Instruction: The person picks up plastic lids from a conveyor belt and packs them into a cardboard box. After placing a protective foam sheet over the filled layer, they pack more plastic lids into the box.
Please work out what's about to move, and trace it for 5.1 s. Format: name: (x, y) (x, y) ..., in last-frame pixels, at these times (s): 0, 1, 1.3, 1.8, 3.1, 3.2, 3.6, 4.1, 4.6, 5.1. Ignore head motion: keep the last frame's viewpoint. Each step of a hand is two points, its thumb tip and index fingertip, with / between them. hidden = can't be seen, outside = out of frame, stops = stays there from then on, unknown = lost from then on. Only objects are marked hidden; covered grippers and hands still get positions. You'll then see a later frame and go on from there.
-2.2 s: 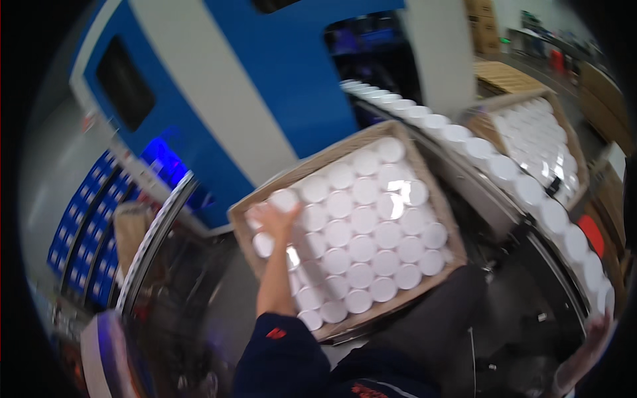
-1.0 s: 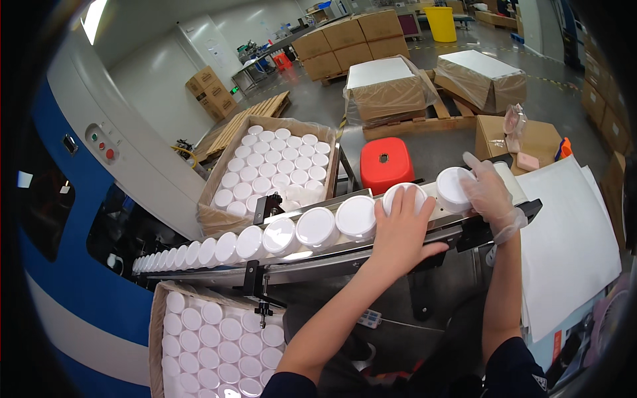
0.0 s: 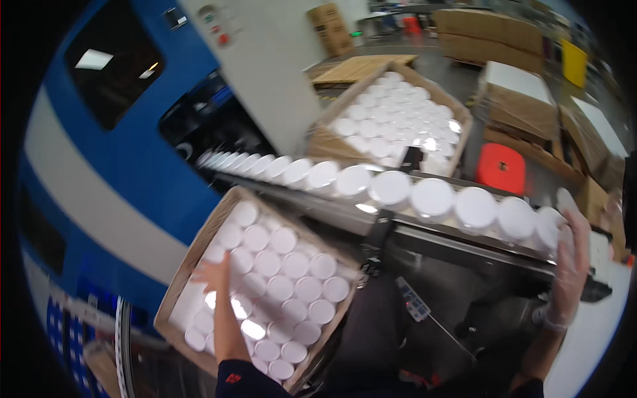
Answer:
white plastic lid: hidden hidden (558, 211) (549, 219) (531, 223) stops
white plastic lid: hidden hidden (556, 171) (524, 218) (492, 214) stops
white plastic lid: hidden hidden hidden hidden (200, 306) (202, 304) (204, 281) (206, 276) (437, 258) (552, 204)
white plastic lid: hidden hidden hidden hidden (194, 325) (194, 325) (199, 303) (224, 319) (487, 309) hidden
left hand: (227, 254)/(200, 261) (552, 271)/(568, 206) (558, 252)/(577, 193) (527, 246)/(543, 215) (213, 298)/(197, 284) (214, 296)/(198, 280) (213, 290)/(199, 274) (221, 293)/(212, 278) (437, 300)/(432, 258) (315, 306)/(339, 281)
right hand: (564, 239)/(567, 211) (533, 317)/(551, 244) (586, 238)/(603, 208) (573, 214)/(571, 221) unknown

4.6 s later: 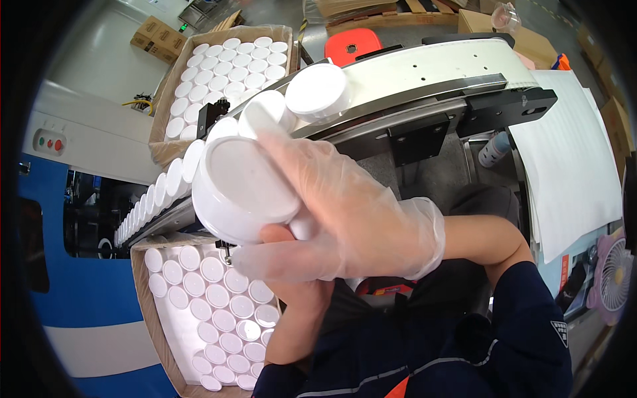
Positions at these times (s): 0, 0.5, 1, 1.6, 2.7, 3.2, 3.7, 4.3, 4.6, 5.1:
white plastic lid: (247, 189) (353, 27) (333, 62) (324, 90) (283, 100) (283, 100) (283, 100) hidden hidden hidden
white plastic lid: (302, 224) hidden hidden (242, 128) (242, 128) (242, 128) (242, 128) hidden hidden hidden
white plastic lid: hidden hidden (180, 297) (183, 295) (296, 264) (383, 42) (338, 73) (187, 124) stops
left hand: (258, 238)/(255, 189) (205, 296)/(217, 259) (197, 299)/(179, 305) (185, 296)/(184, 307) (271, 311)/(259, 267) (161, 272)/(150, 277) (164, 267)/(152, 264) (165, 247)/(157, 263) (162, 262)/(155, 274) (164, 261)/(157, 267)
right hand: (260, 266)/(268, 117) (337, 85)/outside (359, 85)/(333, 20) (354, 112)/(325, 50) (327, 304)/(339, 184) (423, 79)/(391, 4) (370, 114)/(341, 44) (324, 298)/(347, 150) (317, 322)/(323, 211) (302, 334)/(293, 256)

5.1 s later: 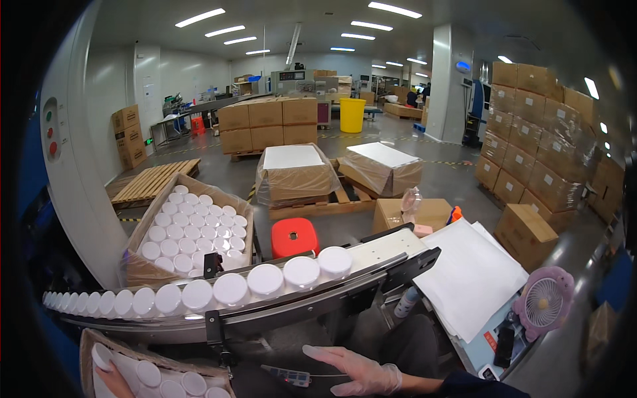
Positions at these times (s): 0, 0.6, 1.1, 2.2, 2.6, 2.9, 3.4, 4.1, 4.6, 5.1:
white plastic lid: (102, 357) (247, 382) (299, 377) (348, 258) (348, 258) (348, 258) (348, 258) (348, 258) hidden hidden
white plastic lid: hidden hidden (155, 369) (154, 371) (189, 377) (235, 378) (282, 372) (349, 257) (375, 249) (375, 249)
left hand: (105, 361)/(94, 362) outside/(241, 391) outside/(286, 397) (150, 374)/(139, 375) (147, 386)/(141, 393) (250, 397)/(234, 392) outside/(269, 392) (188, 393)/(165, 389) outside/(160, 387) outside/(153, 389)
right hand: (333, 396)/(314, 353) outside/(265, 370) (310, 397)/(287, 349) (316, 311)/(314, 261) (321, 381)/(305, 343) outside/(272, 369) outside/(286, 360) (358, 271)/(346, 234) (346, 310)/(347, 270) (310, 373)/(294, 336)

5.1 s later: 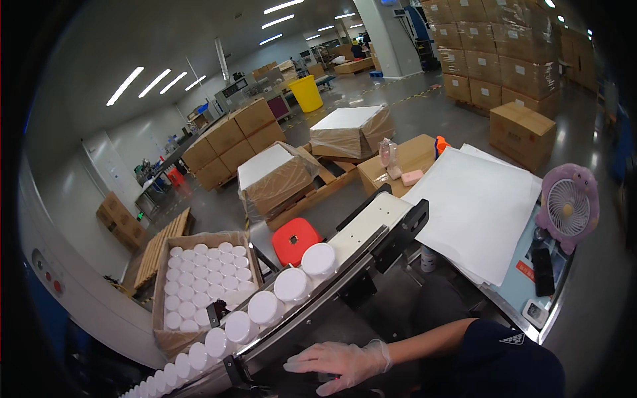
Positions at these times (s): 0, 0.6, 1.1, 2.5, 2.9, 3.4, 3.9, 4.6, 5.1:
white plastic lid: hidden (287, 394) (336, 331) (319, 260) (319, 260) (319, 260) (319, 260) hidden hidden
white plastic lid: hidden hidden hidden outside (349, 369) (371, 293) (322, 228) (352, 230) (352, 230)
left hand: outside (338, 383)/(314, 383) outside outside outside/(350, 379) unknown
right hand: (323, 390)/(290, 361) outside/(274, 369) (363, 365)/(327, 292) outside/(298, 390) (350, 388)/(340, 364) (372, 311)/(355, 275) (334, 245)/(310, 201) (304, 265)/(298, 220) (299, 390)/(270, 342)

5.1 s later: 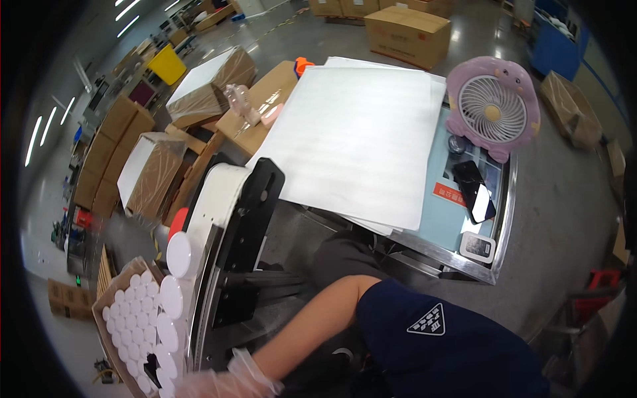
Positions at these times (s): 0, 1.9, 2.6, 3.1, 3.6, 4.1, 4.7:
white plastic lid: hidden (195, 216) (192, 257) (193, 245) (193, 245) hidden hidden
right hand: outside (197, 286)/(174, 246) (166, 256)/(179, 226) outside/(159, 393) outside outside outside

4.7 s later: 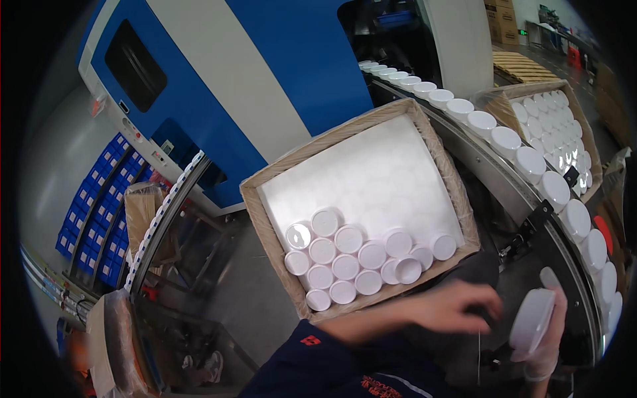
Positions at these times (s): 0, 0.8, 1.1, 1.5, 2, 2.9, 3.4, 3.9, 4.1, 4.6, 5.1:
white plastic lid: (532, 320) (556, 324) hidden hidden (600, 268) stops
white plastic lid: (325, 222) (322, 222) (314, 219) (323, 193) (454, 249) (554, 350) (560, 357) hidden (611, 304) hidden hidden
white plastic lid: (300, 235) (298, 238) (324, 248) (368, 263) (443, 286) (538, 346) (549, 349) (580, 324) (590, 314) (609, 292) (609, 292)
white plastic lid: hidden hidden hidden hidden hidden (396, 241) (400, 237) (389, 235) (390, 237) (385, 232) (474, 325)
left hand: (478, 325)/(492, 303) (318, 232)/(306, 216) (305, 230)/(306, 208) (312, 199)/(312, 182) (441, 264)/(441, 242) (408, 262)/(403, 241) (398, 249)/(397, 227) (390, 247)/(393, 224) (388, 248)/(398, 233) (381, 228)/(383, 211) (467, 329)/(481, 313)
right hand: (510, 357)/(552, 281) (523, 364)/(580, 288) unknown

